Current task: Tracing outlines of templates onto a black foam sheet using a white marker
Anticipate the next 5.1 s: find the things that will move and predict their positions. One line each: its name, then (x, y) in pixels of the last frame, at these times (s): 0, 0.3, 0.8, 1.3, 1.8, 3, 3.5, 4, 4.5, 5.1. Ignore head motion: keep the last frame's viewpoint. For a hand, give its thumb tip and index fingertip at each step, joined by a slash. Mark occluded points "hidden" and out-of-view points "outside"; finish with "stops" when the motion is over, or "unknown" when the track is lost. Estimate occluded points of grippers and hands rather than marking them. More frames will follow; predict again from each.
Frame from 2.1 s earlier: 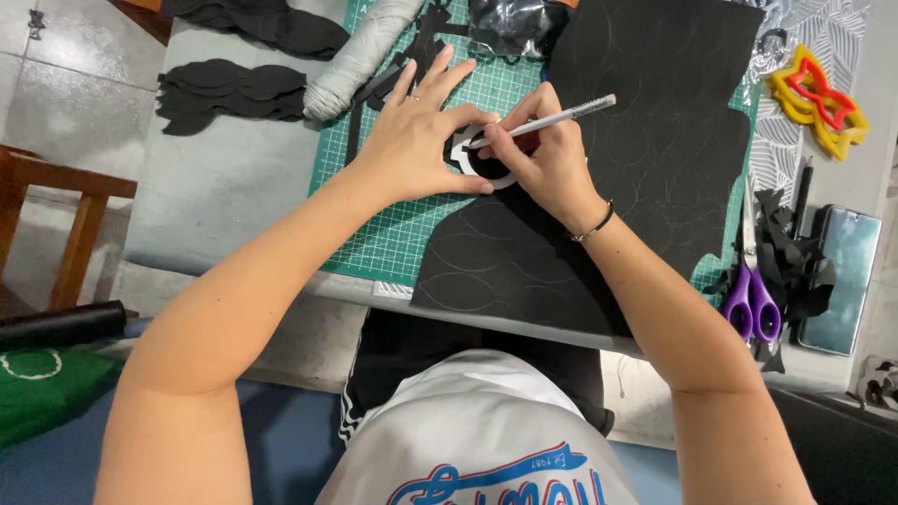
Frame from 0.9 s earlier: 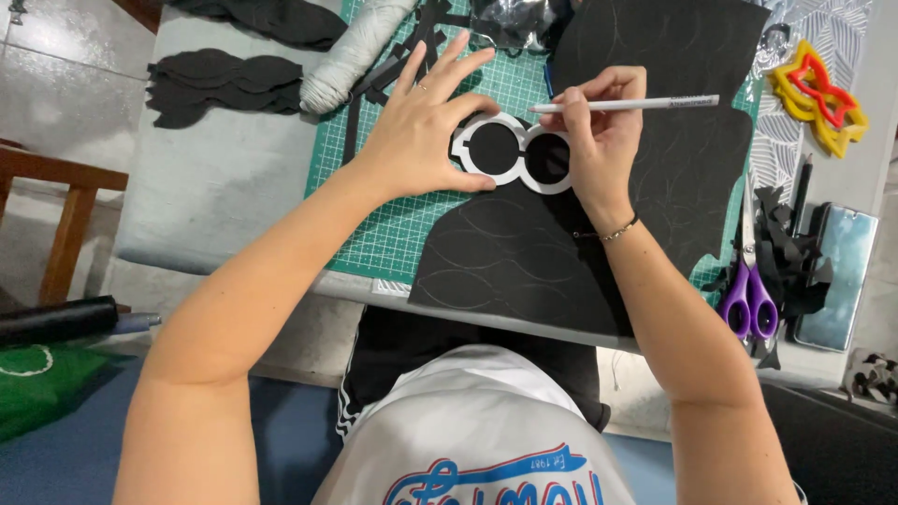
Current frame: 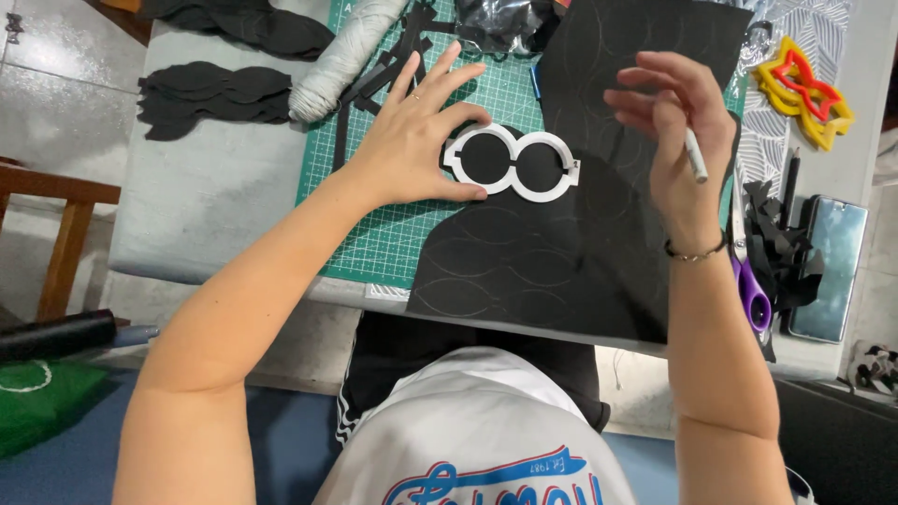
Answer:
white marker pen: (692, 147) (614, 171) (608, 171) (633, 144) (579, 144) (534, 138) (534, 127) (535, 127) (554, 153) (583, 145)
right hand: (666, 93)/(643, 63) (544, 200)/(565, 135) (538, 200)/(558, 142) (596, 126)/(585, 128) (538, 138)/(558, 142) (492, 128)/(517, 132) (491, 126)/(513, 127) (493, 123)/(515, 126) (518, 136)/(537, 144) (542, 130)/(563, 140)

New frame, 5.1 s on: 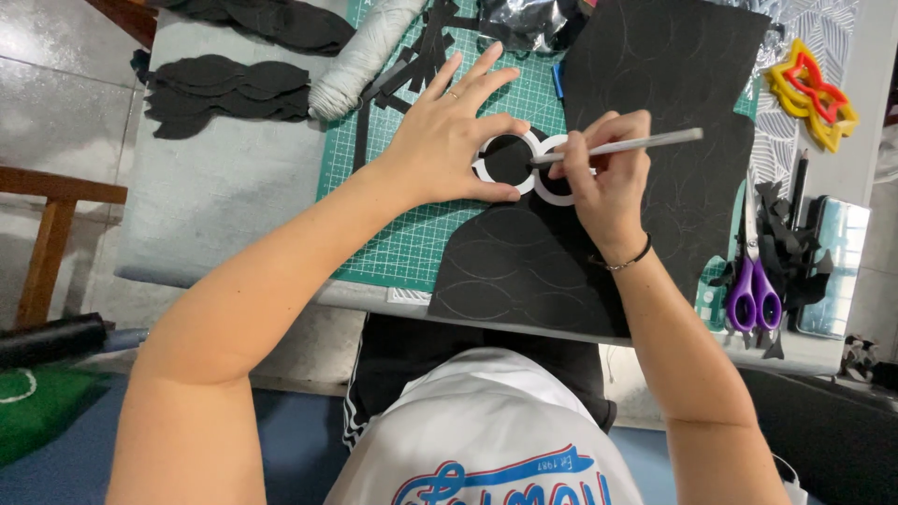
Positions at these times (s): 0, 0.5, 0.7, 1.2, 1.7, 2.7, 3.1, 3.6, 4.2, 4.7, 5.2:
white marker pen: (616, 147) (574, 148) (569, 148) (574, 141) (593, 127) (598, 140) (574, 153) (562, 138) (618, 162) (621, 161) (694, 151)
left hand: (520, 198)/(520, 137) (515, 199)/(522, 137) (514, 196)/(522, 135) (521, 194)/(522, 135) (518, 198)/(524, 134) (520, 200)/(525, 135) (518, 197)/(524, 134) (520, 191)/(519, 138) (515, 195)/(525, 131) (561, 197)/(560, 136) (553, 199)/(555, 142)
right hand: (574, 132)/(595, 143) (534, 145)/(553, 146) (530, 145)/(546, 147) (527, 150)/(546, 153) (558, 131)/(571, 131) (552, 141)/(568, 142) (532, 152)/(549, 158) (519, 137)/(539, 138) (559, 196)/(569, 140) (559, 197)/(572, 137) (676, 129)/(639, 125)

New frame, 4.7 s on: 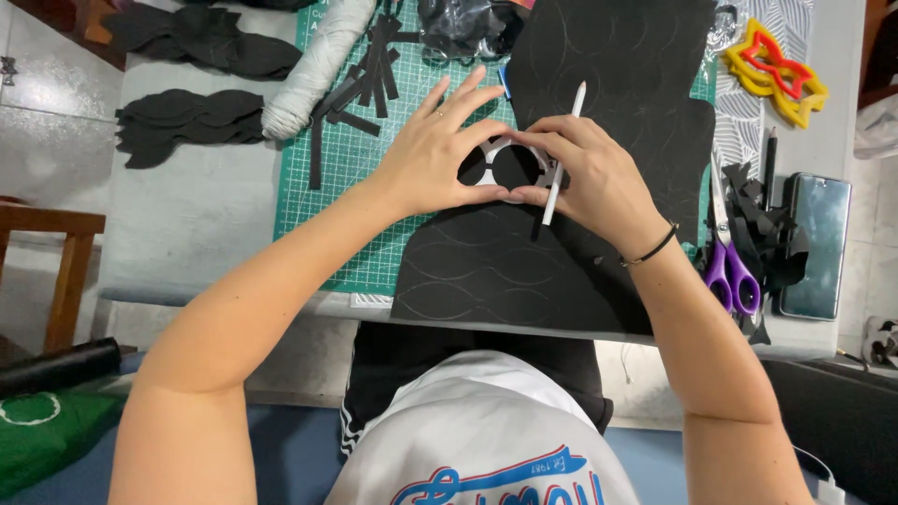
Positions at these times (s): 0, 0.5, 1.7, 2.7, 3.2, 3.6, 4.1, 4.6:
white marker pen: (564, 154) (620, 138) (567, 141) (606, 150) (607, 145) (600, 137) (565, 143) (565, 140)
right hand: (509, 194)/(514, 135) (596, 118)/(570, 117) (517, 141)/(538, 145) (558, 146)/(577, 156) (555, 143)/(576, 152) (544, 129)/(566, 139) (514, 142)/(538, 148) (513, 144)/(534, 147)

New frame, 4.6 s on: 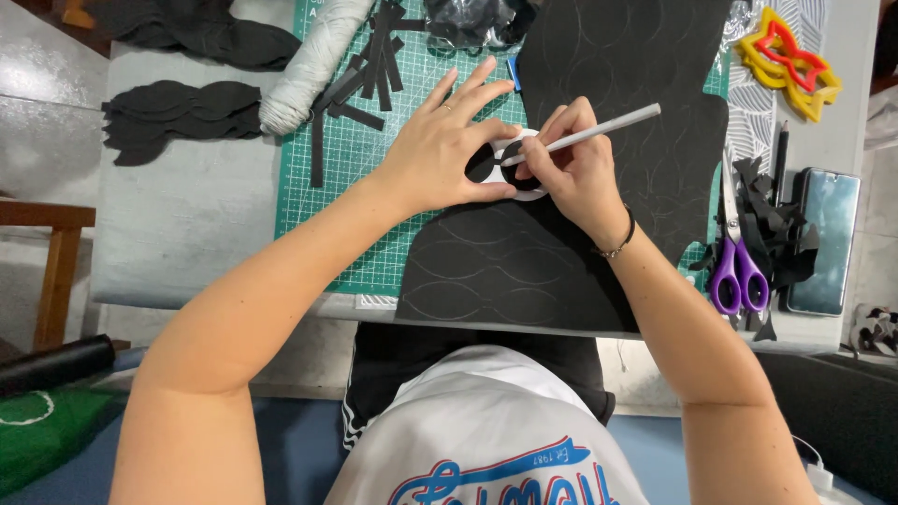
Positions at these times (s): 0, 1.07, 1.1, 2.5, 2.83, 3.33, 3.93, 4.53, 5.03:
white marker pen: (581, 136) (613, 118) (613, 118) (735, 103) (775, 104) (803, 108) (731, 98) (584, 135) (579, 140)
white double-ring template: (501, 164) (504, 164) (504, 163) (498, 167) (474, 116) (495, 51) hidden hidden hidden
left hand: (513, 194)/(511, 140) (514, 194)/(509, 141) (514, 194)/(509, 141) (487, 195)/(511, 132) (469, 160)/(494, 54) (468, 98)/(496, 26) (506, 77)/(512, 59) (436, 177)/(435, 162) (429, 177)/(436, 162)
right hand: (526, 139)/(548, 142) (564, 134)/(582, 136) (564, 134)/(582, 137) (687, 81)/(698, 92) (730, 78)/(736, 91) (756, 77)/(762, 94) (682, 78)/(693, 78) (525, 126)/(546, 133) (518, 129)/(540, 136)

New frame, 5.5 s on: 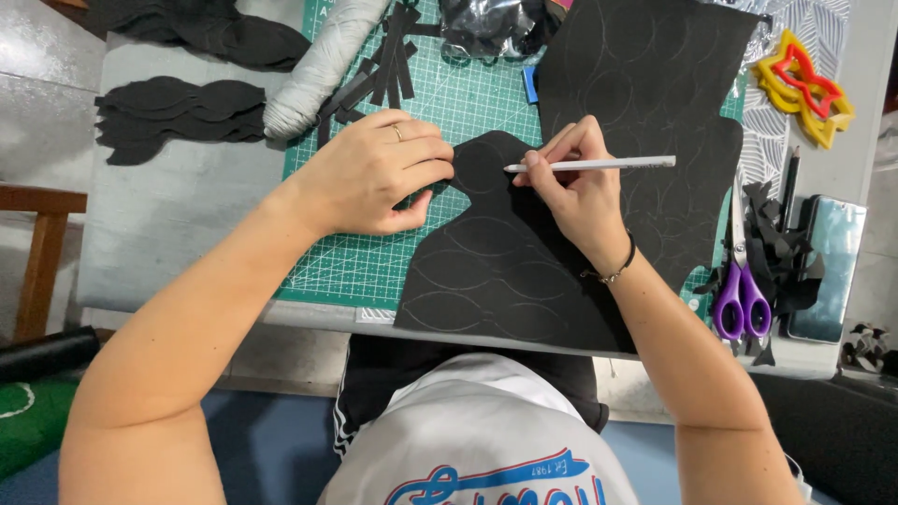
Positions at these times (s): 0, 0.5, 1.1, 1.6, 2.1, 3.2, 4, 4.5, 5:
white marker pen: (591, 164) (598, 165) (598, 162) (598, 163) (593, 169) (589, 168) (636, 114) (543, 127) (530, 137)
left hand: (432, 192)/(444, 172) (425, 189)/(445, 171) (425, 186)/(446, 169) (435, 195)/(462, 174) (449, 221)/(490, 196) (438, 229)/(478, 206) (433, 179)/(441, 171) (417, 180)/(428, 167) (413, 182)/(418, 171)
right hand: (528, 149)/(549, 159) (540, 147)/(561, 160) (538, 149)/(559, 160) (533, 153)/(557, 162) (531, 154)/(552, 166) (526, 156)/(550, 166) (575, 105)/(598, 102) (476, 121)/(500, 130) (466, 130)/(489, 134)

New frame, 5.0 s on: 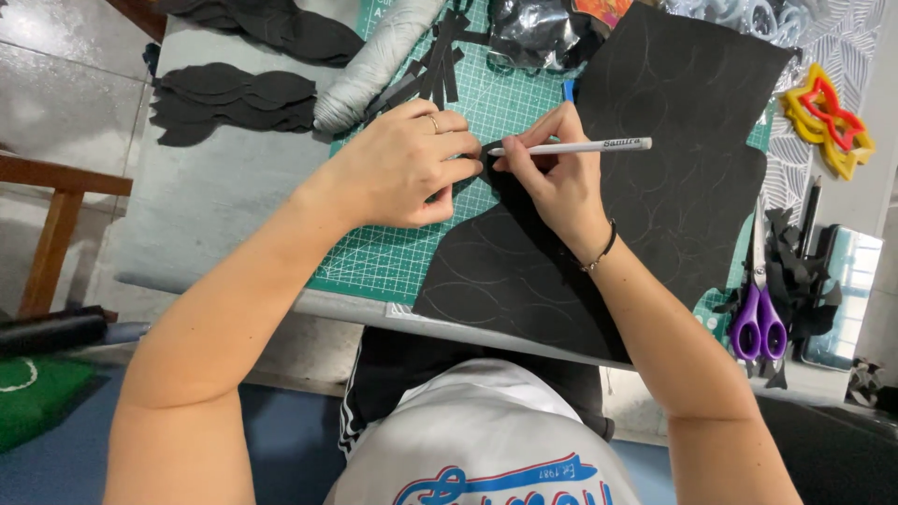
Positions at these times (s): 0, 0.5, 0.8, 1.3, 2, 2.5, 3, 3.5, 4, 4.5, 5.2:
white marker pen: (571, 147) (579, 145) (571, 150) (565, 156) (724, 166) (676, 188) (671, 194) (675, 194) (671, 192) (857, 142) outside
red bow template: (831, 114) (831, 114) (831, 114) (831, 114) (831, 114) (831, 114) (831, 114) (831, 114) (831, 114) (831, 114) (876, 100)
left hand: (454, 183)/(459, 173) (450, 185)/(456, 172) (450, 186)/(456, 173) (447, 185)/(455, 173) (531, 243)/(559, 211) (551, 261)/(582, 218) (548, 260)/(582, 220) (547, 259)/(581, 221) (547, 258)/(585, 219) (534, 249)/(573, 210) (445, 263)/(453, 216)
right hand: (509, 137)/(530, 142) (519, 131)/(537, 140) (509, 140)/(530, 147) (502, 143)/(523, 153) (649, 151)/(675, 161) (613, 172)/(633, 182) (612, 173)/(631, 184) (610, 177)/(629, 188) (614, 177)/(633, 187) (881, 124)/(890, 114) (856, 131)/(889, 106)

